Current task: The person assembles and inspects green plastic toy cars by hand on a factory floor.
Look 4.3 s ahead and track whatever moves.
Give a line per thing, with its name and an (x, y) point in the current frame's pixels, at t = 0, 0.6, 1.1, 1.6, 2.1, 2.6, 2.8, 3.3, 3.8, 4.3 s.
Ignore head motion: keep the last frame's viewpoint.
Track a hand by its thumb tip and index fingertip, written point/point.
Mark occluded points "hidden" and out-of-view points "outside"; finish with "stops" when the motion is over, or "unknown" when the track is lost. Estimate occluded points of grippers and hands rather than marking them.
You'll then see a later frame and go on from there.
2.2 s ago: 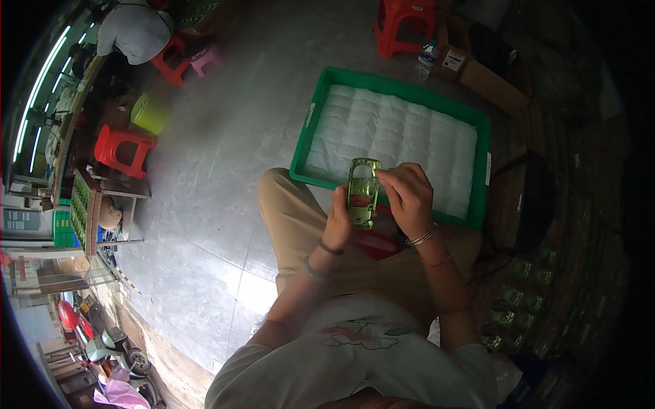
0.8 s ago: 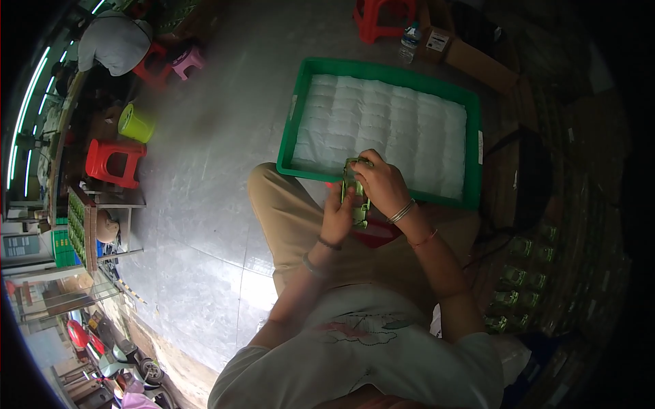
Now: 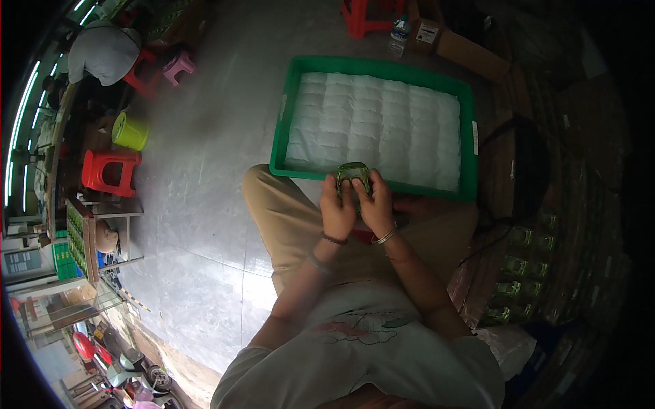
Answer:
green toy car shell: (354, 182) (353, 183) (346, 176) (351, 185) (407, 175) (555, 206) (544, 192) (551, 196) hidden hidden
green toy car shell: hidden hidden hidden hidden hidden (548, 173) (548, 173) (548, 173) (552, 167) (556, 161)
left hand: (346, 182)/(344, 180) (346, 183)/(344, 182) (344, 179)/(342, 173) (345, 184)/(342, 182) (361, 188)/(358, 174) (344, 182)/(346, 181) (337, 181)/(338, 180) (334, 185)/(334, 185) (335, 190)/(337, 189) (347, 192)/(347, 191)
right hand: (355, 180)/(362, 182) (355, 182)/(364, 185) (354, 180)/(362, 179) (355, 189)/(362, 185) (420, 204)/(416, 204) (549, 198)/(543, 198) (542, 189)/(537, 190) (540, 191)/(538, 192) (541, 175)/(544, 176) (553, 162)/(560, 165)

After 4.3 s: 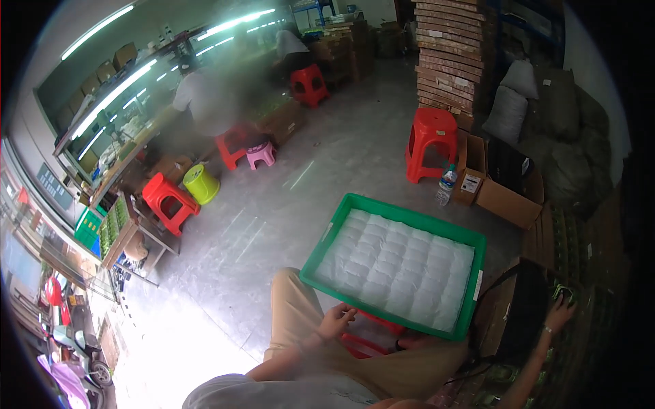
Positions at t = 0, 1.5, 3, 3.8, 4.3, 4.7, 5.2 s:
green toy car shell: (562, 296) (334, 297) (347, 303) (352, 297) (352, 303) stops
clear plastic car window: hidden (362, 233) (377, 307) (368, 287) (350, 291) stops
left hand: (354, 310)/(356, 310) (330, 298)/(335, 298) (336, 296)/(346, 296) (334, 291)/(347, 291) (336, 295)/(352, 297) stops
right hand: (559, 298)/(567, 299) (367, 236)/(369, 228) (389, 291)/(390, 287) (373, 275)/(376, 270) (362, 286)/(363, 282) (355, 288)/(355, 282) (354, 291)/(355, 285)

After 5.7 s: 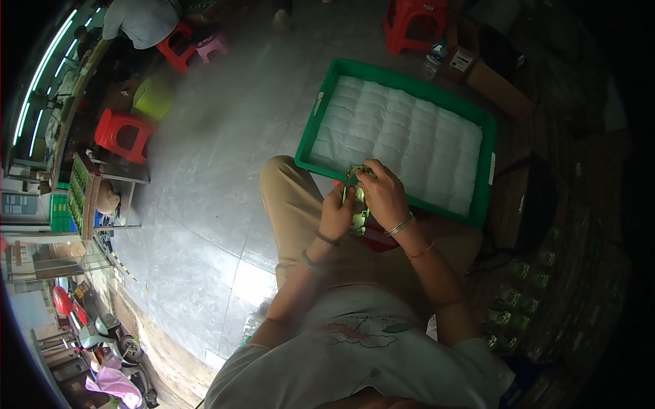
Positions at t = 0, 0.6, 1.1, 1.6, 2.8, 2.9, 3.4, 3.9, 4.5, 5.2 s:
green toy car shell: (357, 198) (362, 183) (370, 183) (367, 182) (549, 210) hidden hidden hidden hidden hidden
green toy car shell: hidden hidden hidden hidden (554, 189) (554, 189) (551, 178) (547, 161) (324, 176) (327, 185)
left hand: (354, 190)/(356, 190) (356, 183)/(356, 188) (363, 185)/(361, 189) (365, 184)/(364, 184) (351, 190)/(353, 193) (346, 188)/(347, 190) (360, 199)/(359, 196) (410, 179)/(417, 186) (324, 173)/(327, 163) (320, 182)/(328, 177)
right hand: (364, 183)/(363, 173) (367, 185)/(372, 183) (372, 184)/(379, 192) (375, 187)/(380, 188) (550, 213)/(549, 215) (550, 204)/(549, 206) (543, 175)/(547, 189) (546, 170)/(542, 164) (355, 129)/(356, 120) (355, 101)/(357, 92)

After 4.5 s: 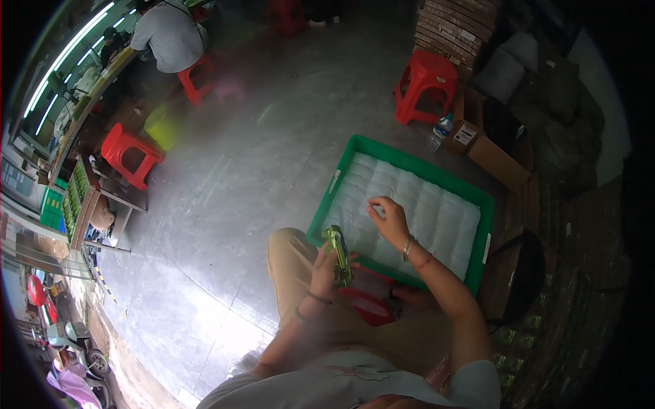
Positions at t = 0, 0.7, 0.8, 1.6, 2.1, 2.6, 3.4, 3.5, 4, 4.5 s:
green toy car shell: (338, 255) (337, 261) (337, 260) (360, 257) (366, 274) (368, 274) (369, 276) (368, 275) (363, 277) (367, 266)
clear plastic car window: hidden (368, 169) (370, 170) (416, 246) (373, 270) (373, 267) (373, 266) (373, 266) hidden hidden
left hand: (338, 252)/(341, 241) (330, 256)/(338, 251) (330, 255)/(338, 251) (343, 248)/(360, 241) (350, 267)/(366, 259) (354, 267)/(366, 256) (354, 267)/(369, 261) (354, 267)/(370, 263) (360, 270)/(360, 270) (361, 270)/(359, 268)
right hand: (371, 212)/(373, 203) (369, 177)/(373, 169) (371, 177)/(373, 170) (426, 241)/(426, 239) (387, 266)/(388, 260) (386, 265)/(387, 259) (381, 259)/(382, 254) (379, 260)/(381, 256) (374, 267)/(375, 261) (371, 268)/(373, 267)

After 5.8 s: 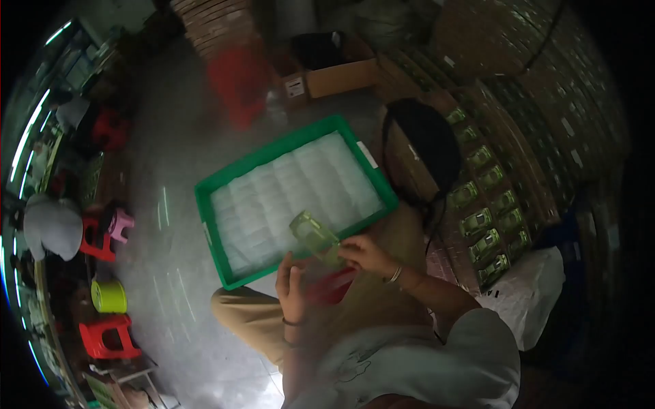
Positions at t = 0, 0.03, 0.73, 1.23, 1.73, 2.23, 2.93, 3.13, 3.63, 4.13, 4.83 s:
green toy car shell: (316, 238) (333, 225) (436, 107) (438, 108) hidden hidden hidden hidden hidden hidden hidden
green toy car shell: hidden hidden (466, 100) (468, 101) (475, 78) (288, 242) (254, 293) (258, 290) (253, 290) (251, 271) (277, 283)
clear plastic car window: hidden hidden hidden hidden hidden hidden hidden hidden (277, 195) (266, 250) (268, 280)
left hand: (293, 267)/(294, 256) (298, 265)/(298, 254) (267, 272)/(272, 274) (276, 272)/(279, 273) (292, 268)/(291, 266) (294, 258)/(310, 244) (262, 292)/(263, 286) (264, 288)/(265, 282) (255, 287)/(260, 280) (242, 272)/(257, 262) (262, 284)/(277, 271)
right hand: (342, 252)/(342, 253) (356, 237)/(356, 241) (442, 104)/(436, 105) (453, 100)/(457, 101) (471, 76)/(475, 77) (313, 243)/(296, 222) (229, 194)/(225, 192) (228, 190)/(224, 187) (273, 187)/(269, 176) (269, 225)/(267, 222) (272, 269)/(269, 266)

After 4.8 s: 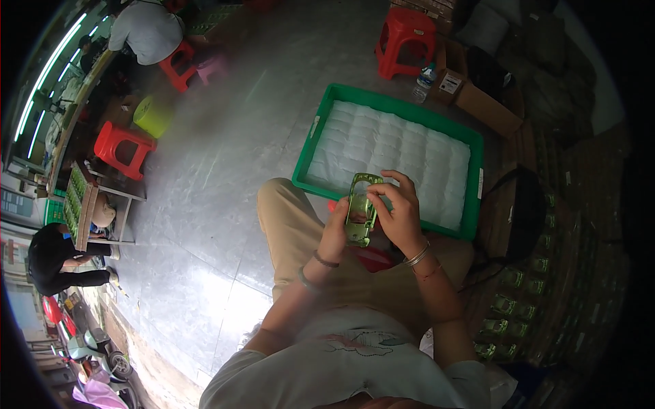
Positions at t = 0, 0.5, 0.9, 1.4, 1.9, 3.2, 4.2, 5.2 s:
left hand: (341, 200)/(359, 200) (342, 201)/(359, 201) (354, 208)/(354, 206) (352, 203)/(351, 206) (351, 204)/(352, 204) (357, 201)/(356, 202) stops
right hand: (373, 194)/(374, 190) (373, 190)/(372, 179) (365, 202)/(362, 189) (360, 204)/(360, 206) (361, 203)/(364, 210) (366, 204)/(370, 205) (371, 201)/(371, 206) (373, 227)/(375, 220)

